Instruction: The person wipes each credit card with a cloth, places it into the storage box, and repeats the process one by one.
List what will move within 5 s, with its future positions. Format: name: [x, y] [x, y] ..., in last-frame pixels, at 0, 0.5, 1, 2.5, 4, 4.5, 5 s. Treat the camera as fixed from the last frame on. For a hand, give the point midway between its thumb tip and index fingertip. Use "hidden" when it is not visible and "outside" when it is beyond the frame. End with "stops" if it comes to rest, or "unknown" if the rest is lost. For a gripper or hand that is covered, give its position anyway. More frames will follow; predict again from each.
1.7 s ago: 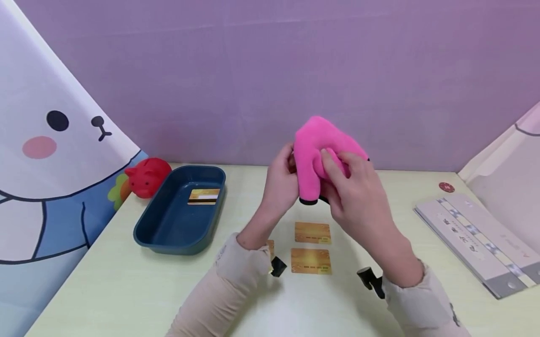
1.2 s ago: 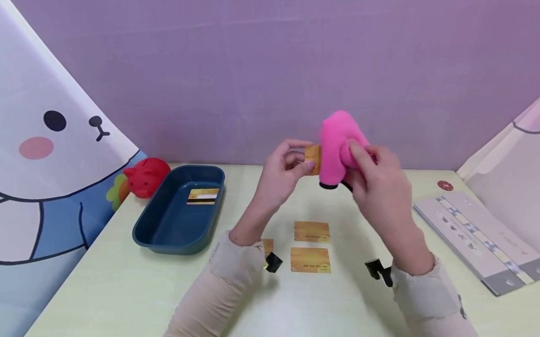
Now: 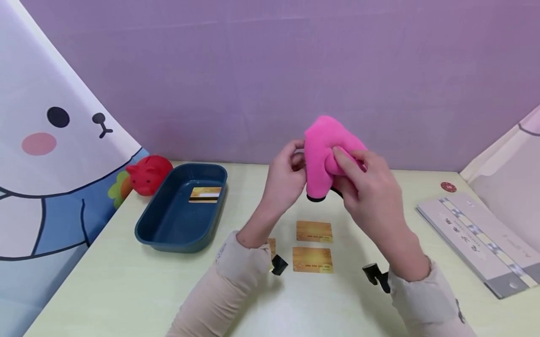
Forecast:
pink cloth: [330, 154] [358, 145] [382, 137] [398, 127] [379, 140] [353, 144] [329, 158]
gold credit card: hidden [326, 156] [324, 146] [316, 141] [327, 147] [319, 154] hidden
left hand: [311, 156] [312, 150] [306, 143] [298, 137] [307, 142] [311, 149] [316, 156]
right hand: [331, 166] [368, 152] [393, 143] [410, 136] [392, 146] [359, 153] [332, 168]

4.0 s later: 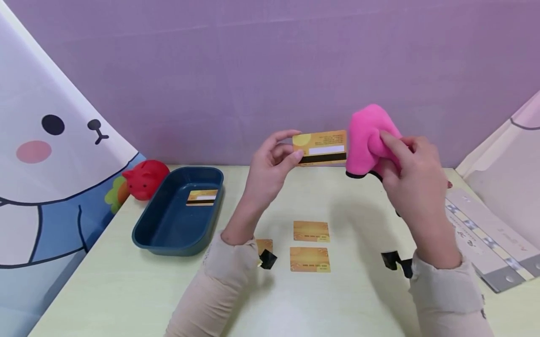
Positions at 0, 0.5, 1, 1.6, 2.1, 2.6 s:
pink cloth: [371, 139] [344, 144] [322, 159] [337, 152] [352, 148] [365, 143]
gold credit card: [320, 148] [312, 154] hidden hidden [324, 163] [329, 157]
left hand: [300, 144] [304, 150] [310, 157] [316, 158] [319, 158] [308, 153]
right hand: [384, 145] [350, 154] [325, 169] [343, 162] [362, 153] [376, 149]

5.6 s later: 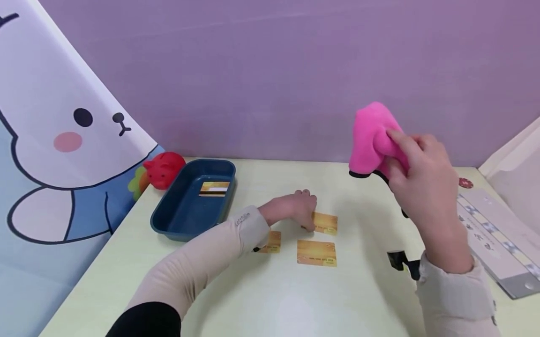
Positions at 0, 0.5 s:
gold credit card: [322, 224] [326, 212]
left hand: [311, 220] [317, 211]

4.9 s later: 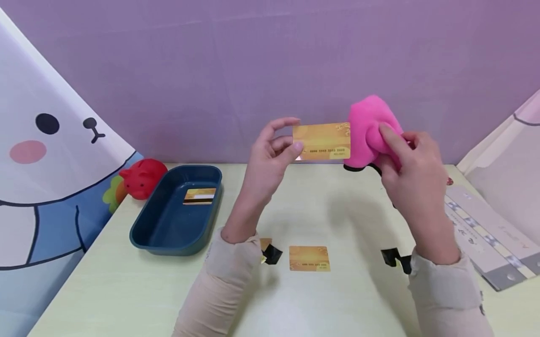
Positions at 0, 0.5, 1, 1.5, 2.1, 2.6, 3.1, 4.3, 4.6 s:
pink cloth: [372, 131] [403, 117] [394, 118] [390, 121] [374, 122] [318, 150] [336, 147] [319, 153] [325, 152]
gold credit card: [321, 141] [313, 129] [313, 133] [316, 137] [319, 139] [315, 148] [312, 155] hidden hidden
left hand: [301, 135] [298, 136] [298, 142] [297, 133] [299, 133] [309, 152] [311, 150] [310, 159] [310, 154]
right hand: [382, 139] [413, 128] [407, 130] [400, 131] [383, 136] [319, 165] [343, 155] [326, 163] [333, 161]

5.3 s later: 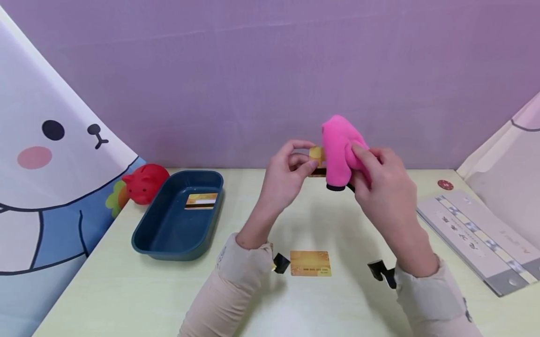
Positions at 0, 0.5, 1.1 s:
pink cloth: [343, 150] [349, 150] [371, 143]
gold credit card: [319, 161] [322, 160] [328, 154]
left hand: [315, 155] [311, 153] [305, 145]
right hand: [353, 157] [361, 156] [384, 149]

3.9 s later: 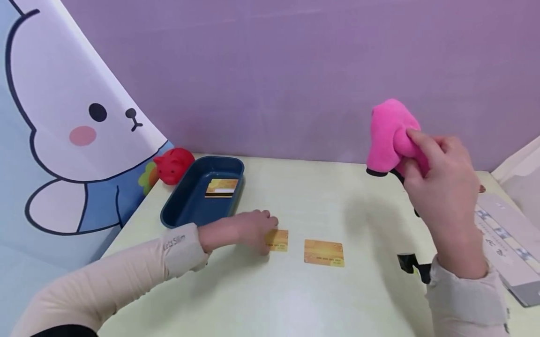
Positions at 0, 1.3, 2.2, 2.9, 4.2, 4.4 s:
pink cloth: [393, 136] [401, 136] [361, 138] [345, 149] [342, 143] [337, 147]
gold credit card: [274, 240] [330, 153] [330, 152] hidden hidden hidden
left hand: [272, 237] [326, 152] [324, 147] [331, 151] [322, 142] [325, 145]
right hand: [411, 142] [418, 142] [370, 150] [345, 164] [352, 155] [337, 163]

